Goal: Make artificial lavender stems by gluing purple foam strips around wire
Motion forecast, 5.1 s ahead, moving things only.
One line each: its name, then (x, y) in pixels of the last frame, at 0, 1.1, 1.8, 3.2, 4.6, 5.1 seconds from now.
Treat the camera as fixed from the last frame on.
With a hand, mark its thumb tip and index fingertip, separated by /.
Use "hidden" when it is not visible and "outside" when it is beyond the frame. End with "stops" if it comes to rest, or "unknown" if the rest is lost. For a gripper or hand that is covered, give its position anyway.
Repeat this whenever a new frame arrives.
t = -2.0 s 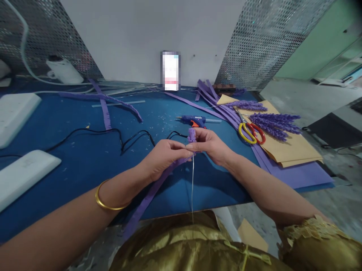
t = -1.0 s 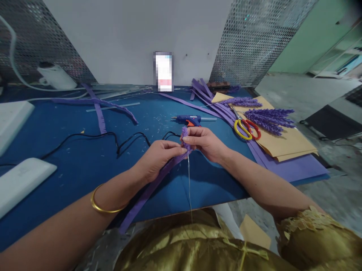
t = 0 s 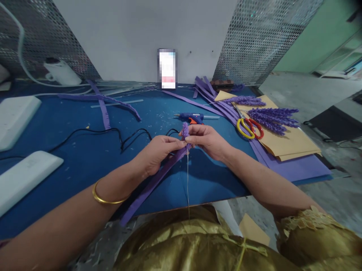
right hand: (184, 140)/(183, 138) (189, 140)/(188, 135) (184, 145)/(190, 143) (186, 142)/(186, 135) (182, 142)/(193, 137) (181, 141)/(186, 138)

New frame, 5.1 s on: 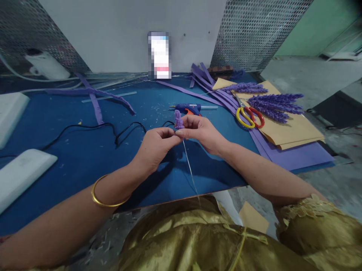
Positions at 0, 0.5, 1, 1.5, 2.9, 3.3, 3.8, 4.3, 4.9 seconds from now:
wire lavender stem with trailing purple foam strip: (180, 126) (183, 127) (185, 124) (178, 123) (156, 115) (156, 113) (158, 112) (160, 115) (161, 114)
left hand: (185, 139)/(183, 140) (183, 134)/(183, 141) (186, 137)/(186, 139) (183, 133)/(181, 135) (172, 116)/(169, 118) (168, 111)/(170, 116) (168, 110)/(167, 115) (174, 116)/(172, 119) (172, 114)/(173, 115)
right hand: (175, 133)/(180, 130) (181, 129)/(184, 126) (180, 129)/(186, 126) (177, 123)/(180, 120) (172, 139)/(174, 144) (175, 136)/(175, 143) (176, 134)/(175, 142) stops

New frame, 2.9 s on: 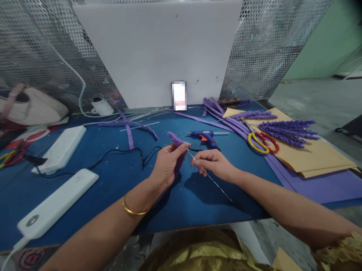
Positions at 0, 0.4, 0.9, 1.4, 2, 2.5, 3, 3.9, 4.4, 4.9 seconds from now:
wire lavender stem with trailing purple foam strip: (179, 143) (180, 141) (181, 141) (182, 143) (183, 142) (183, 144) (181, 144) (171, 140) stops
blue hot glue gun with orange trigger: (204, 136) (204, 136) (204, 136) (204, 136) (204, 136) (205, 136) (212, 123) (204, 144) (200, 150) (200, 150)
left hand: (192, 144)/(189, 145) (190, 141)/(190, 143) (190, 140)/(187, 143) (194, 145)/(191, 145) (193, 143)/(192, 143) (194, 144)/(191, 146) (191, 143)/(190, 146) (178, 135)/(177, 136) (180, 135)/(178, 139) (181, 137)/(178, 139)
right hand: (192, 163)/(193, 167) (195, 161)/(194, 166) (195, 159)/(194, 165) (196, 159)/(195, 165) (197, 159)/(195, 164) (208, 135)/(216, 141) (213, 132)/(214, 133) (201, 154)/(200, 150) (197, 158)/(203, 156) (197, 158)/(203, 156)

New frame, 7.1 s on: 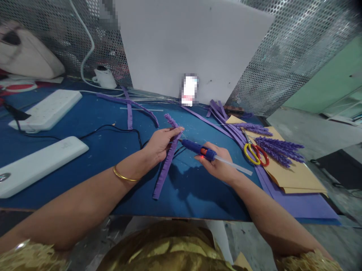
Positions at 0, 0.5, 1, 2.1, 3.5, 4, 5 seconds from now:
wire lavender stem with trailing purple foam strip: (176, 129) (176, 128) (177, 129) (176, 131) (200, 147) (204, 151) (204, 156)
blue hot glue gun with orange trigger: (200, 150) (198, 151) (197, 153) (217, 132) (210, 135) stops
left hand: (188, 129)/(183, 129) (187, 128)/(183, 129) (188, 129)/(182, 129) (186, 130)/(181, 130) (208, 155)/(201, 158) (204, 159)/(202, 165) (204, 166)/(200, 168)
right hand: (195, 157)/(202, 155) (194, 160)/(201, 157) (193, 162)/(201, 159) (210, 141)/(211, 138) (201, 150)/(197, 147) (206, 151)/(199, 147) (203, 161)/(203, 158)

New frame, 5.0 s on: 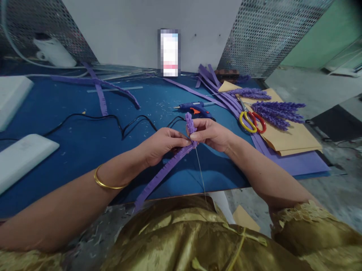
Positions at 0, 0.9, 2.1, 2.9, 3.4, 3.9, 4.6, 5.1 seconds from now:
wire lavender stem with trailing purple foam strip: (192, 133) (188, 129) (192, 124) (191, 128) (189, 126) (189, 129) (188, 125) (194, 125)
left hand: (192, 145)/(189, 147) (193, 142)/(190, 145) (193, 136)/(190, 141) (194, 139)/(192, 142) (195, 139)/(193, 142) (195, 139)/(191, 144) (194, 135)/(191, 138) (193, 138)/(190, 142)
right hand: (190, 139)/(191, 136) (182, 133)/(194, 134) (192, 125)/(189, 120) (188, 135)/(193, 130) (187, 131)/(183, 126) (188, 128)/(183, 125) (190, 132)/(184, 123) (193, 127)/(188, 122)

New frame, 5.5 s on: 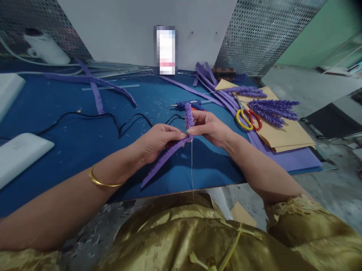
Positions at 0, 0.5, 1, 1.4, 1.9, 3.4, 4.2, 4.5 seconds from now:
wire lavender stem with trailing purple foam strip: (190, 125) (188, 123) (184, 124) (184, 124) (182, 121) (191, 123) (185, 120) (184, 120)
left hand: (190, 137)/(187, 141) (189, 134)/(187, 137) (189, 136)/(185, 139) (192, 138)/(186, 141) (189, 129)/(184, 134) (191, 135)/(187, 139) stops
right hand: (188, 134)/(188, 127) (184, 130)/(189, 127) (185, 124)/(182, 123) (183, 126)/(186, 124) (185, 131)/(180, 121) (189, 129)/(192, 127) (180, 127)/(188, 123) (178, 126)/(186, 124)

